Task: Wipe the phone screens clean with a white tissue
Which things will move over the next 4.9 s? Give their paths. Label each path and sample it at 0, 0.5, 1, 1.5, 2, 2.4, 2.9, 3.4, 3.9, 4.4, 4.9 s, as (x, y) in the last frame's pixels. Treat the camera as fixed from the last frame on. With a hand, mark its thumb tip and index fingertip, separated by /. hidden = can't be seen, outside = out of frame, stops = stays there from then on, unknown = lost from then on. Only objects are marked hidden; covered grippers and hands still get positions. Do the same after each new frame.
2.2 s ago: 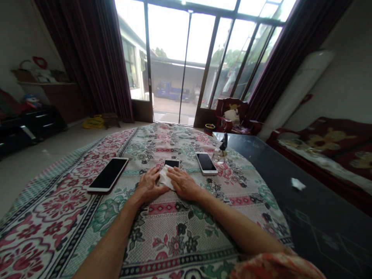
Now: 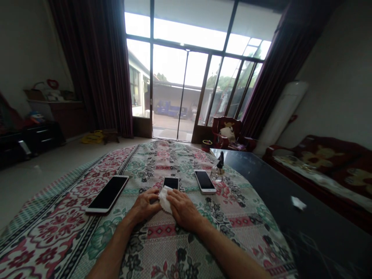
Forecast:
white tissue: (166, 199) (165, 186) (165, 190) (166, 197) (165, 197) (165, 189) (166, 187) (164, 197) (166, 180) (166, 204) (165, 179)
right hand: (171, 207)/(164, 199) (170, 189)/(165, 186) (170, 194)/(165, 187) (170, 198)/(165, 191) (169, 202)/(164, 194) (170, 194)/(165, 187) (169, 190)/(165, 184) (170, 201)/(162, 193) (169, 183)/(165, 177) (170, 208)/(163, 200) (168, 181)/(164, 177)

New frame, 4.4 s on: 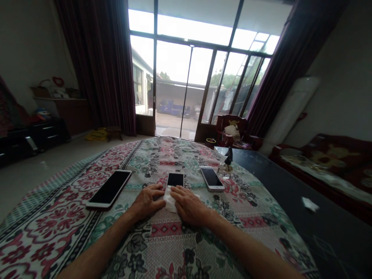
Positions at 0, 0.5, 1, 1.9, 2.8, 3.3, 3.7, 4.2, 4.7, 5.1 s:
white tissue: (171, 200) (170, 175) (171, 191) (174, 177) (169, 192) (172, 180) (172, 175) (173, 176) (173, 178) (173, 195)
left hand: (163, 201)/(168, 194) (166, 202)/(167, 193) (165, 202)/(165, 191) (164, 202)/(168, 191) (164, 201)/(169, 194) (165, 201)/(168, 193) (168, 200)/(168, 192) (168, 195)/(169, 187) stops
right hand: (176, 205)/(168, 196) (173, 177)/(168, 173) (176, 195)/(169, 186) (177, 177)/(171, 171) (173, 195)/(163, 194) (175, 185)/(168, 181) (175, 177)/(170, 174) (177, 178)/(170, 173) (175, 179)/(168, 175) (178, 199)/(168, 192)

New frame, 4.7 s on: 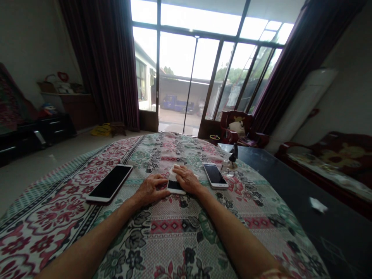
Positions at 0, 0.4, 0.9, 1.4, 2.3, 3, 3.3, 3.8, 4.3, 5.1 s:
white tissue: (174, 174) (174, 192) (175, 170) (174, 182) (177, 170) (172, 177) (174, 169) (181, 173) (181, 175) (181, 176)
left hand: (169, 192)/(170, 183) (167, 191)/(169, 185) (169, 191)/(170, 187) (169, 192)/(169, 187) (169, 191)/(170, 187) (168, 190)/(170, 188) (168, 189)/(170, 188) (164, 184)/(168, 184) (173, 193)/(167, 177) (170, 191)/(165, 174)
right hand: (176, 175)/(170, 171) (179, 196)/(169, 189) (178, 171)/(172, 166) (178, 182)/(170, 177) (180, 171)/(174, 167) (174, 176)/(166, 174) (177, 169)/(171, 166) (184, 174)/(180, 170) (185, 177)/(181, 173) (184, 177)/(181, 176)

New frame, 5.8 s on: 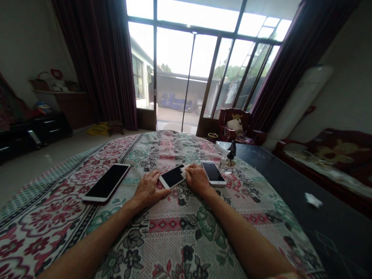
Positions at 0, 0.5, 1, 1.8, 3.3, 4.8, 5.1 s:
white tissue: (185, 171) (166, 179) (177, 172) (178, 169) (181, 186) (167, 184) (166, 184)
white smartphone: (174, 177) (175, 175) (173, 177) (173, 177) (178, 182) (184, 181) (182, 182)
left hand: (168, 190)/(164, 175) (167, 189)/(164, 176) (167, 189)/(164, 175) (164, 188)/(164, 179) (164, 189)/(164, 178) (162, 186)/(167, 183) (161, 186)/(167, 182)
right hand: (187, 172)/(184, 173) (169, 181)/(166, 183) (179, 175)/(175, 175) (182, 173)/(177, 169) (175, 175)/(175, 174) (170, 187)/(165, 179) (170, 193)/(162, 190)

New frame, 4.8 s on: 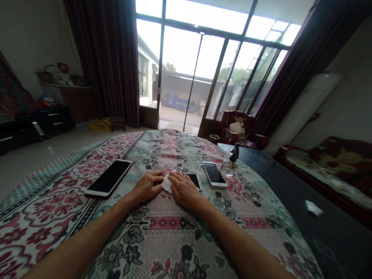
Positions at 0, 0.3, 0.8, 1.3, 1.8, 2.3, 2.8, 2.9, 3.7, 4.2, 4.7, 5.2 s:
white tissue: (168, 183) (167, 183) (165, 195) (174, 180) (166, 186) (188, 177) (179, 180) (179, 181) (188, 174) (179, 177) (184, 174) (176, 178)
left hand: (163, 185)/(168, 182) (162, 184)/(168, 181) (163, 185)/(167, 183) (164, 185)/(168, 182) (159, 183)/(166, 174) (159, 182)/(166, 174) unknown
right hand: (172, 186)/(167, 178) (171, 192)/(163, 188) (172, 199)/(161, 198) (178, 181)/(173, 176) (168, 193)/(162, 185) (191, 180)/(186, 174) (181, 185)/(180, 175) (181, 186)/(179, 175) (189, 179)/(188, 171) (182, 183)/(178, 175) (187, 181)/(182, 175) (180, 183)/(173, 179)

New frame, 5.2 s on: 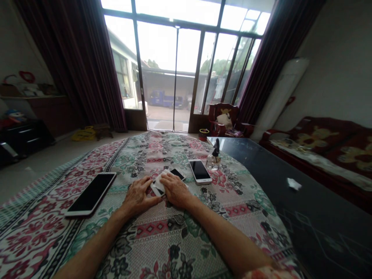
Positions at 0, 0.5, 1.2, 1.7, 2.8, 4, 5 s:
white tissue: (161, 182) (156, 186) (154, 186) (168, 176) (170, 173) (157, 183) (165, 173)
right hand: (165, 186)/(158, 183) (161, 191)/(155, 186) (159, 194)/(152, 187) (171, 183)/(165, 177) (175, 178)/(169, 173) (161, 187)/(156, 185) (168, 179)/(163, 176)

